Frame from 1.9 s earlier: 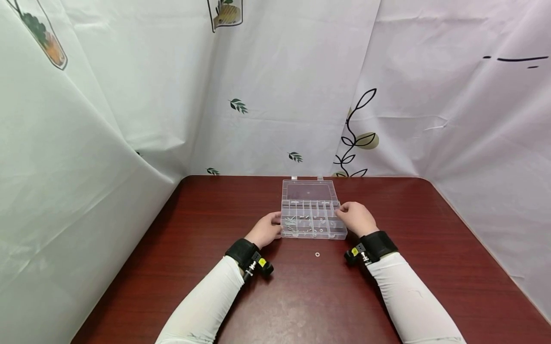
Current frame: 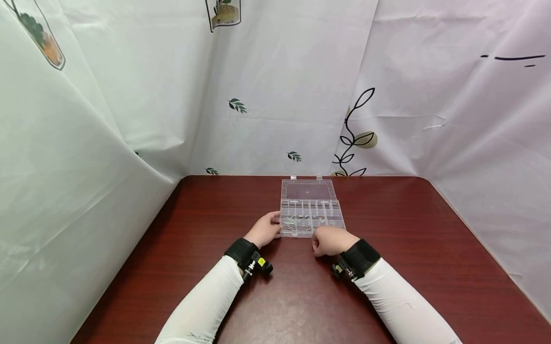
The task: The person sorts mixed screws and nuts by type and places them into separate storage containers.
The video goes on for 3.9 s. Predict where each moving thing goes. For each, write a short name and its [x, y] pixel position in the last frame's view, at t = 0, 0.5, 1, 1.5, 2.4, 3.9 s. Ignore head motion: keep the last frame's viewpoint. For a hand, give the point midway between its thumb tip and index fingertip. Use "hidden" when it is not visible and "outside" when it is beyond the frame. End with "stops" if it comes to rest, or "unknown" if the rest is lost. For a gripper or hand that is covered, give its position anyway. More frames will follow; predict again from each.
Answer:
right hand: [323, 255] [323, 256] [321, 257] [323, 256] [324, 231] [339, 218]

